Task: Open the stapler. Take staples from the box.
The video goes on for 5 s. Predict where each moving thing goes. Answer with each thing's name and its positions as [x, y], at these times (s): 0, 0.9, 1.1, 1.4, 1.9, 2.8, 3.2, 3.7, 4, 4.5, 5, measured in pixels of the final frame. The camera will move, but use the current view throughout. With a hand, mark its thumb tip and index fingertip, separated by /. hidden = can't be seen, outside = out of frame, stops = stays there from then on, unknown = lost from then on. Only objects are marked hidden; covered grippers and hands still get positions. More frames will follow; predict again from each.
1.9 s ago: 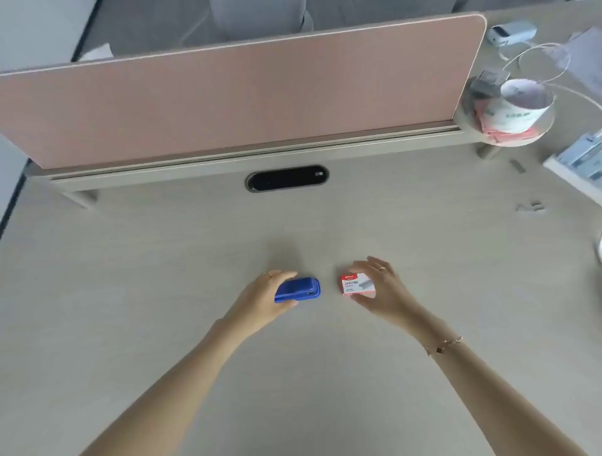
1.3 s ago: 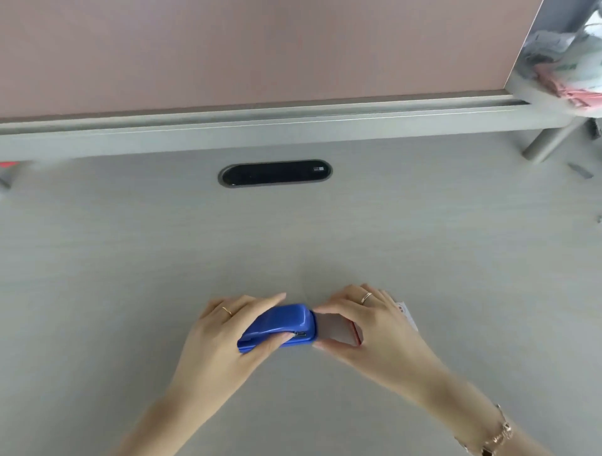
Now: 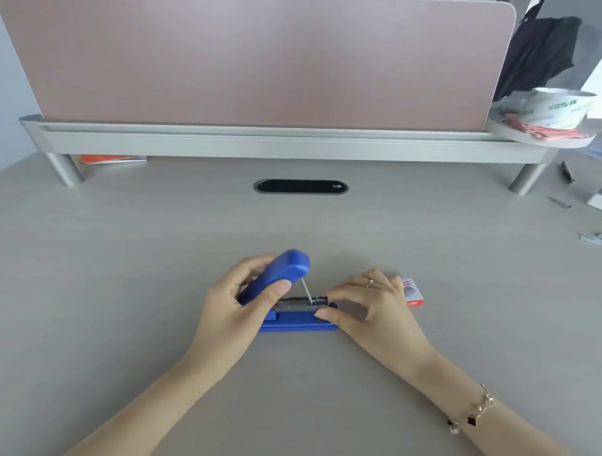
blue stapler: [290, 306] [253, 330] [243, 325] [246, 324] [248, 338] stops
red and white staple box: [409, 292] [409, 292] [409, 292] [409, 292] [409, 292] [400, 305] [403, 304] [409, 302] [405, 301] [409, 301] [411, 304]
left hand: [288, 282]/[290, 267] [199, 292]/[195, 269] [194, 309]/[201, 282] [200, 312]/[205, 283] [368, 311]/[366, 268] [391, 320]/[380, 285] [383, 316]/[374, 288] [379, 314]/[374, 283] [371, 292]/[365, 287] [380, 310]/[367, 288] [378, 289]/[369, 289]
right hand: [317, 308]/[324, 305] [318, 298]/[324, 299] [320, 295]/[325, 294] [321, 301]/[326, 286] [397, 313]/[412, 262] [416, 315]/[415, 293] [426, 317]/[423, 291] [442, 314]/[437, 289] [441, 310]/[439, 269] [433, 315]/[432, 278] [416, 316]/[422, 289]

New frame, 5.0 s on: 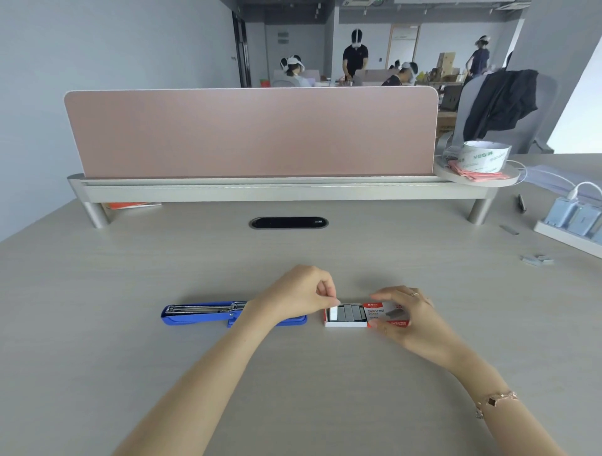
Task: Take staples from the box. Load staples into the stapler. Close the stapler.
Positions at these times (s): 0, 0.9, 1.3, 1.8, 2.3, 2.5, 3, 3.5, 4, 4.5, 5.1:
blue stapler: [224, 313] [224, 313] [224, 313] [224, 313] [229, 324] [218, 323] [216, 326] [233, 320] [245, 322] [250, 319] [244, 323]
red and white staple box: [367, 315] [383, 314] stops
strip of staples: [333, 312] [302, 288] [281, 296] [281, 301] [280, 303] [280, 303] [280, 303] [280, 303] hidden hidden hidden
left hand: [338, 302]/[331, 302] [297, 295]/[298, 288] [274, 298]/[275, 294] [274, 303]/[278, 300] [257, 309]/[268, 297] [226, 315]/[235, 288] [190, 317]/[195, 302] [272, 294]/[278, 265] [257, 313]/[264, 290] [258, 313]/[267, 291] [252, 316]/[259, 291]
right hand: [369, 323]/[369, 300] [306, 289]/[305, 282] [288, 293]/[282, 292] [288, 298]/[284, 299] [292, 303]/[287, 297] [297, 315]/[296, 312] [292, 320]/[293, 315] [294, 318]/[297, 315] [290, 298]/[291, 291] [293, 305]/[297, 299] [293, 301]/[293, 297]

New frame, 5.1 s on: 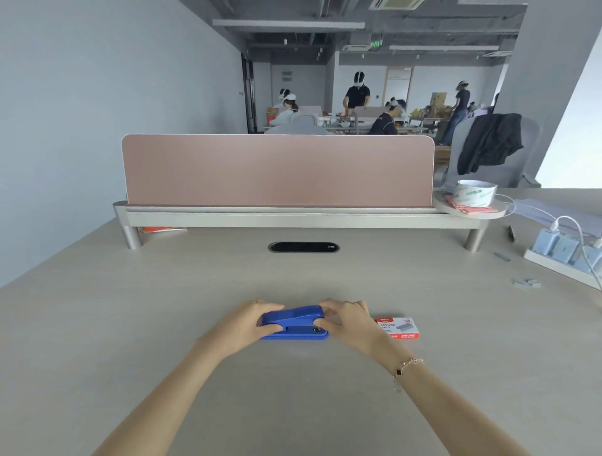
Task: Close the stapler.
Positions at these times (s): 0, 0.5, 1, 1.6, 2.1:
blue stapler: [294, 322] [293, 324] [299, 312] [308, 258] [307, 248]
left hand: [281, 327]/[286, 306] [271, 333]/[274, 324] [278, 319]/[278, 310] [293, 265]/[289, 259] [293, 254]/[291, 247]
right hand: [317, 314]/[316, 311] [316, 334]/[325, 332] [319, 320]/[329, 321] [324, 262]/[326, 262] [322, 255]/[324, 255]

